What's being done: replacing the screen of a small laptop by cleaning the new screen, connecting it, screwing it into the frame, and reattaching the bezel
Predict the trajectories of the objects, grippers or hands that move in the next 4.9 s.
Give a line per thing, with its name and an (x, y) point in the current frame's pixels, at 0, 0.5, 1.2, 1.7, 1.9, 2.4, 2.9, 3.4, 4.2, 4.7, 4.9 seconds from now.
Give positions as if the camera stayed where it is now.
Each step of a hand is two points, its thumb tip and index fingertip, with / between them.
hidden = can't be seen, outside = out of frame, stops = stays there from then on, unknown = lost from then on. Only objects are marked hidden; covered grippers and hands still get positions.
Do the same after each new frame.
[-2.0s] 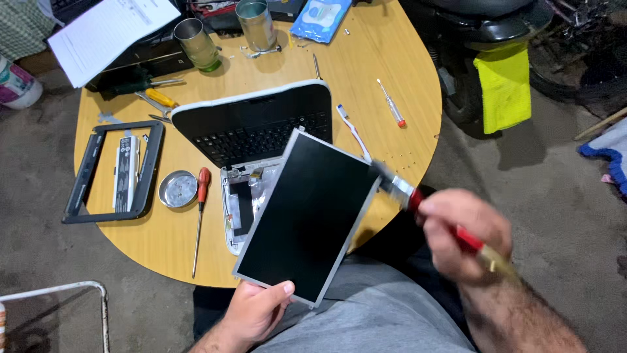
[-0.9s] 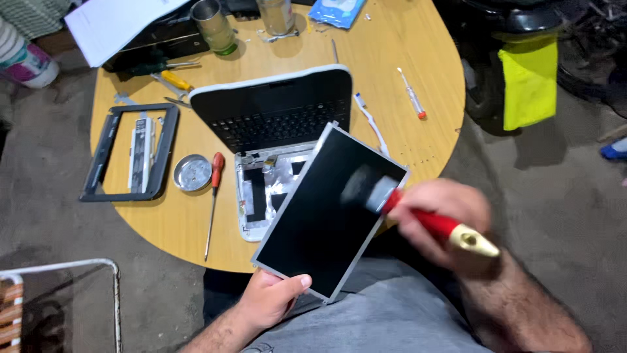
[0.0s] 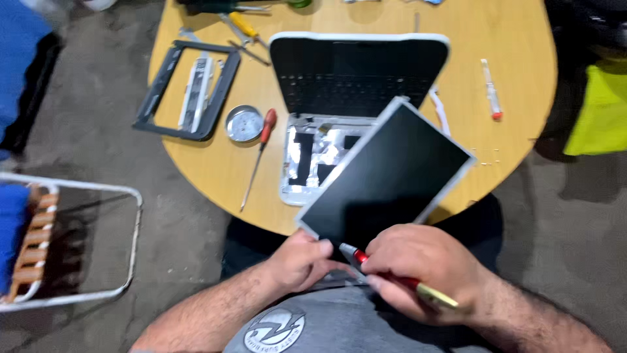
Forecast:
laptop LCD screen panel: (387, 181) (375, 196) (432, 250) (398, 214) (395, 211) (393, 198) (397, 199) (398, 210) (384, 186) (389, 189) (380, 180)
red-handled paintbrush: (384, 270) (601, 204) (587, 211) (504, 184) (573, 178) (391, 255) (391, 259) (608, 185) (541, 247) (382, 246) (394, 255)
left hand: (332, 247)/(351, 223) (333, 243)/(345, 214) (319, 202)/(363, 210) (351, 256)/(371, 248) (347, 247)/(363, 240) (351, 253)/(361, 241) (353, 257)/(364, 250) (351, 254)/(367, 238) (338, 233)/(356, 204) (346, 258)/(355, 232) (332, 233)/(335, 209)
right hand: (368, 280)/(364, 268) (572, 194)/(579, 185) (541, 275)/(523, 232) (466, 191)/(474, 166) (538, 192)/(543, 161) (371, 271)/(370, 259) (373, 283)/(366, 263) (581, 183)/(586, 166) (528, 253)/(516, 236) (373, 251)/(365, 245) (384, 263)/(377, 261)

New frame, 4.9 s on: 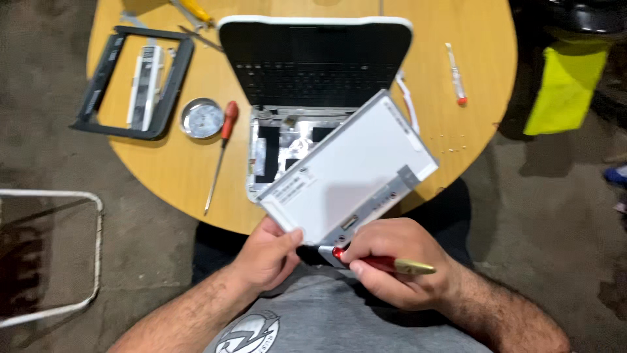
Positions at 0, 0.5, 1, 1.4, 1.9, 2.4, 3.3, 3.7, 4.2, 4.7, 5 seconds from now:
laptop LCD screen panel: (349, 175) (348, 179) (351, 187) (352, 194) (360, 205) (346, 197) (320, 187) (314, 183) (374, 228) (390, 237) (339, 230)
red-handled paintbrush: (362, 259) (461, 237) (519, 230) (542, 231) (476, 236) (592, 166) (487, 81) (478, 75) stops
left hand: (302, 233)/(305, 206) (305, 230)/(311, 197) (301, 234)/(306, 199) (305, 237)/(312, 203) (315, 245)/(330, 226) (298, 240)/(309, 209) (274, 232)/(281, 201) (263, 225)/(284, 218) (294, 239)/(296, 248) (272, 247)/(313, 250) (262, 289)/(314, 205)
right hand: (353, 266)/(347, 263) (442, 237)/(428, 230) (497, 232)/(490, 228) (530, 236)/(512, 221) (458, 248)/(443, 237) (576, 163)/(575, 161) (474, 105)/(485, 85) (496, 122)/(496, 112) (423, 241)/(415, 215) (469, 222)/(439, 207) (366, 208)/(357, 195)

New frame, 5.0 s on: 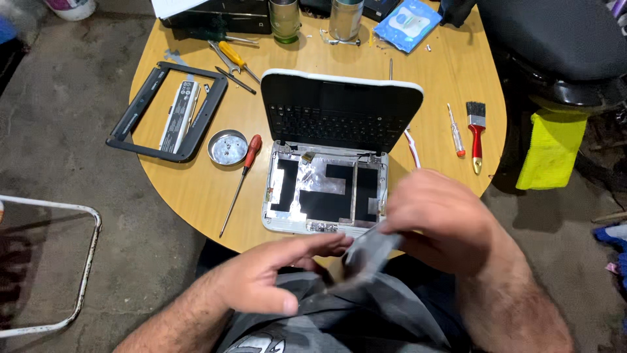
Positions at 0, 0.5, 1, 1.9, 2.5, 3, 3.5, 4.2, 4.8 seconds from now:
laptop LCD screen panel: (364, 260) (274, 220) (321, 211) (392, 205) (411, 179) (417, 179) (440, 167) (427, 193) (450, 203)
display cable with gold connector: (308, 157) (308, 157) (308, 157) (310, 159) (311, 160) (323, 159) (345, 167) (378, 179) (378, 178)
left hand: (296, 307)/(338, 237) (272, 246)/(283, 238) (272, 249)/(286, 244) (294, 201)/(298, 164) (321, 168)/(304, 163) (325, 164)/(324, 161) (372, 164)/(370, 162) (374, 176)/(375, 173) (372, 176)/(367, 181)
right hand: (391, 242)/(381, 230) (346, 169)/(339, 150) (338, 232)/(370, 176) (432, 222)/(429, 204) (445, 205)/(459, 190) (445, 206)/(464, 192) (468, 205)/(489, 188) (443, 218)/(448, 208) (453, 263)/(484, 250)

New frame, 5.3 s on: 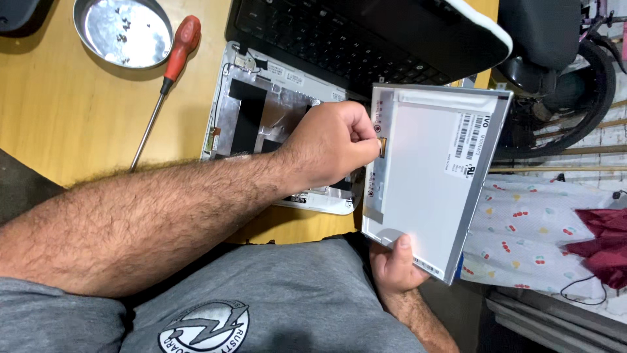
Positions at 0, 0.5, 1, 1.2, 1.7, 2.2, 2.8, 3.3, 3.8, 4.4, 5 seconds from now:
laptop LCD screen panel: (433, 178) (429, 177) (427, 178) (428, 178) (426, 179) (427, 178) (417, 178) (427, 176) (429, 178) (398, 179) (327, 172)
left hand: (373, 145)/(366, 151) (367, 145)/(366, 148) (366, 147)/(368, 149) (368, 150)/(370, 152) (371, 149)/(370, 154) (372, 154)/(354, 158) (366, 146)/(347, 156) (355, 152)/(351, 157) (382, 154)/(375, 148) (367, 156)/(379, 128) (262, 129)/(258, 96)
right hand: (402, 240)/(440, 235) (383, 234)/(396, 232) (383, 233)/(404, 231) (382, 231)/(391, 228) (376, 236)/(391, 220) (384, 236)/(408, 218) (364, 234)/(375, 219) (388, 234)/(413, 217) (387, 238)/(422, 221) (395, 224)/(402, 220) (384, 199)/(369, 184)

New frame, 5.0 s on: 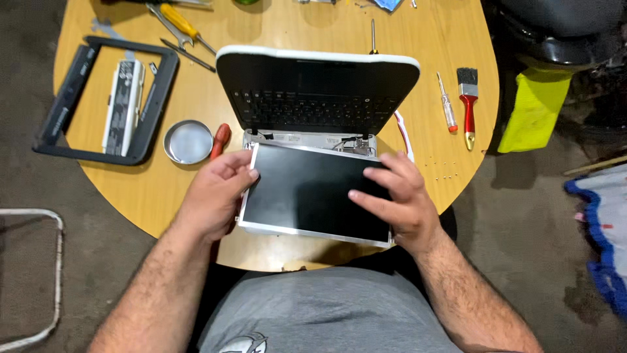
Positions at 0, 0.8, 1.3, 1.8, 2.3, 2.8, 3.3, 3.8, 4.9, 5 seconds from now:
laptop LCD screen panel: (315, 194) (307, 182) (307, 183) (310, 182) (315, 184) (314, 185) (309, 183) stops
left hand: (260, 175)/(259, 155) (250, 170)/(248, 151) (248, 171)/(246, 153) (262, 181)/(251, 156) (265, 192)/(252, 159) (261, 222)/(256, 192) (239, 216)/(243, 183) (237, 215)/(242, 186) (261, 215)/(254, 197) (261, 216)/(254, 199)
right hand: (368, 205)/(353, 195) (365, 217)/(364, 194) (359, 220)/(365, 202) (362, 218)/(365, 210) (364, 219)/(365, 210) (363, 220)/(364, 212) (373, 216)/(367, 214) (370, 219)/(366, 213) (371, 212)/(373, 214) (372, 211)/(373, 214)

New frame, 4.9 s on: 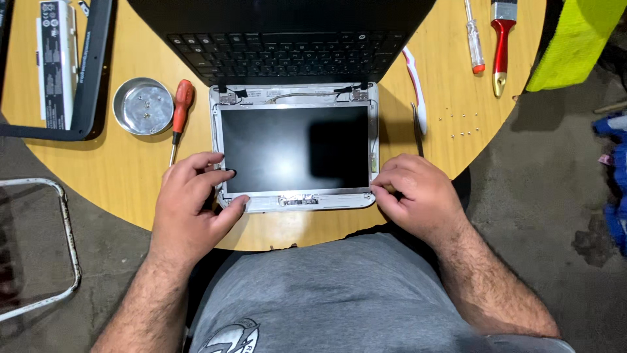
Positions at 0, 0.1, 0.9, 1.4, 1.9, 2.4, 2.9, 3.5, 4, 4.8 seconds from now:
long red-handled screwdriver: (175, 140) (175, 140) (175, 140) (175, 140) (173, 147) (168, 138) (166, 136) (277, 211) (467, 264) (611, 142)
left hand: (243, 193)/(232, 174) (243, 194)/(232, 176) (242, 196)/(232, 180) (239, 197)/(228, 179) (166, 199)/(152, 186) (156, 166)/(156, 170) (151, 170)/(151, 168) (254, 218)/(251, 216) (388, 216)/(380, 211) (341, 146)/(338, 148)
right hand: (372, 182)/(375, 185) (374, 182)/(376, 185) (369, 185)/(373, 182) (368, 188)/(371, 183) (373, 191)/(379, 191) (372, 195)/(375, 190) (372, 196)/(374, 191) (377, 220)/(388, 199) (505, 309)/(499, 280) outside

